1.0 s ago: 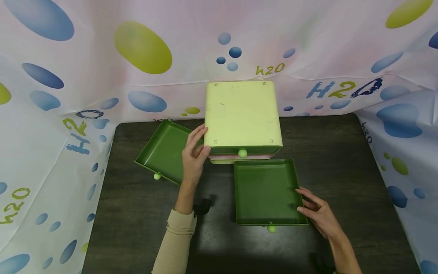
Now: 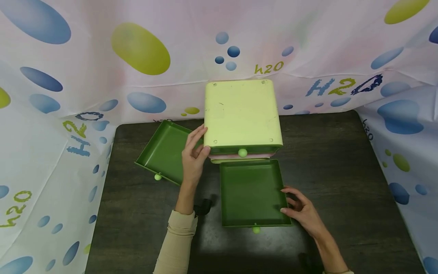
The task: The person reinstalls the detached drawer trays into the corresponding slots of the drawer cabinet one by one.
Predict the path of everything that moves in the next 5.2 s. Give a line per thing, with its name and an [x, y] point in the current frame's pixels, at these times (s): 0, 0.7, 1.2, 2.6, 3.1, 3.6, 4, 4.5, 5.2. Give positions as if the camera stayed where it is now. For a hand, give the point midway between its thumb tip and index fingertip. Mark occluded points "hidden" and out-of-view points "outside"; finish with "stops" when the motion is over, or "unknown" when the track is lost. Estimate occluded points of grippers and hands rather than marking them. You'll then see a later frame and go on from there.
dark green drawer tray with round knob: [253, 193] [245, 192] [243, 188] [241, 182] [241, 178] [242, 176] [241, 172] [241, 169] [239, 165]
right hand: [282, 200] [273, 199] [270, 192] [266, 190] [267, 186] [268, 194] [268, 186] [267, 179] [267, 170]

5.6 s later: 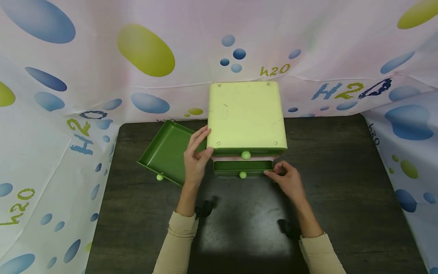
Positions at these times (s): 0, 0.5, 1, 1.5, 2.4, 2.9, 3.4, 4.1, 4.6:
left hand: [210, 139] [210, 139] [210, 139] [210, 139] [205, 140] [199, 144] [185, 146] [173, 142] [167, 142]
right hand: [270, 172] [271, 165] [270, 163] [269, 163] [279, 153] [288, 145] [287, 136] [276, 138] [276, 138]

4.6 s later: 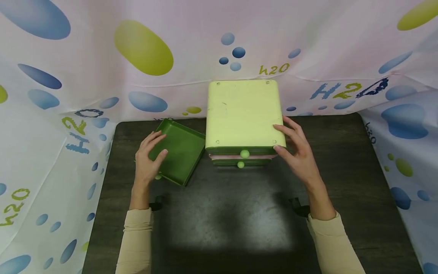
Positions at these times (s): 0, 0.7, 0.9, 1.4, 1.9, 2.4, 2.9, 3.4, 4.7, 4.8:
dark green drawer tray with round knob: [174, 151] [174, 151] [174, 151] [174, 151] [174, 151] [174, 151] [168, 154] [169, 157] [174, 168] [174, 169]
left hand: [165, 141] [151, 140] [151, 141] [148, 141] [150, 141] [152, 143] [151, 144] [149, 150] [147, 168] [147, 169]

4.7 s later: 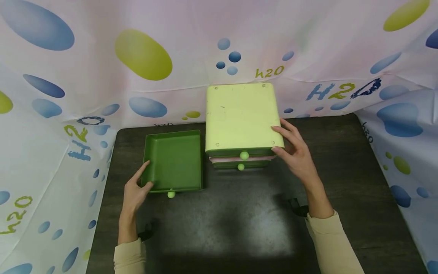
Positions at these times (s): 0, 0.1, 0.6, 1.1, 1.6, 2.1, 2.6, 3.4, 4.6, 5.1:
dark green drawer tray with round knob: [173, 161] [173, 163] [175, 172] [175, 175] [176, 186] [180, 190] [181, 195] [187, 203] [218, 205] [229, 205]
left hand: [148, 172] [148, 173] [152, 181] [152, 185] [152, 195] [154, 198] [155, 205] [162, 211] [193, 213] [205, 215]

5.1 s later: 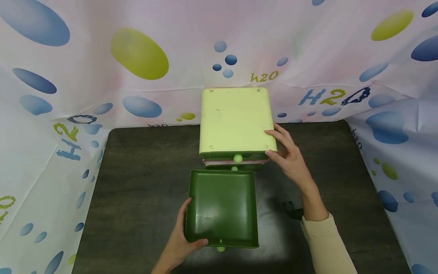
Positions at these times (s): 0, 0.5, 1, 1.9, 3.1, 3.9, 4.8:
dark green drawer tray with round knob: [222, 208] [227, 207] [234, 205] [237, 196] [239, 188] [240, 181] [239, 176]
left hand: [197, 217] [203, 219] [211, 217] [213, 208] [215, 198] [214, 185] [213, 180]

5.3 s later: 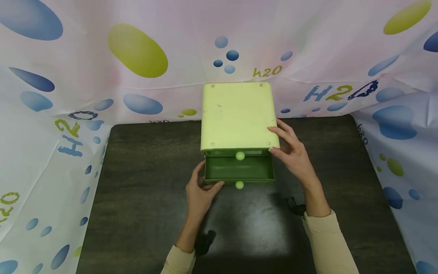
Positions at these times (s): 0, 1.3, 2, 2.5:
dark green drawer tray with round knob: [240, 170] [238, 164] [238, 161] [237, 160]
left hand: [214, 171] [215, 158] [213, 151] [213, 149]

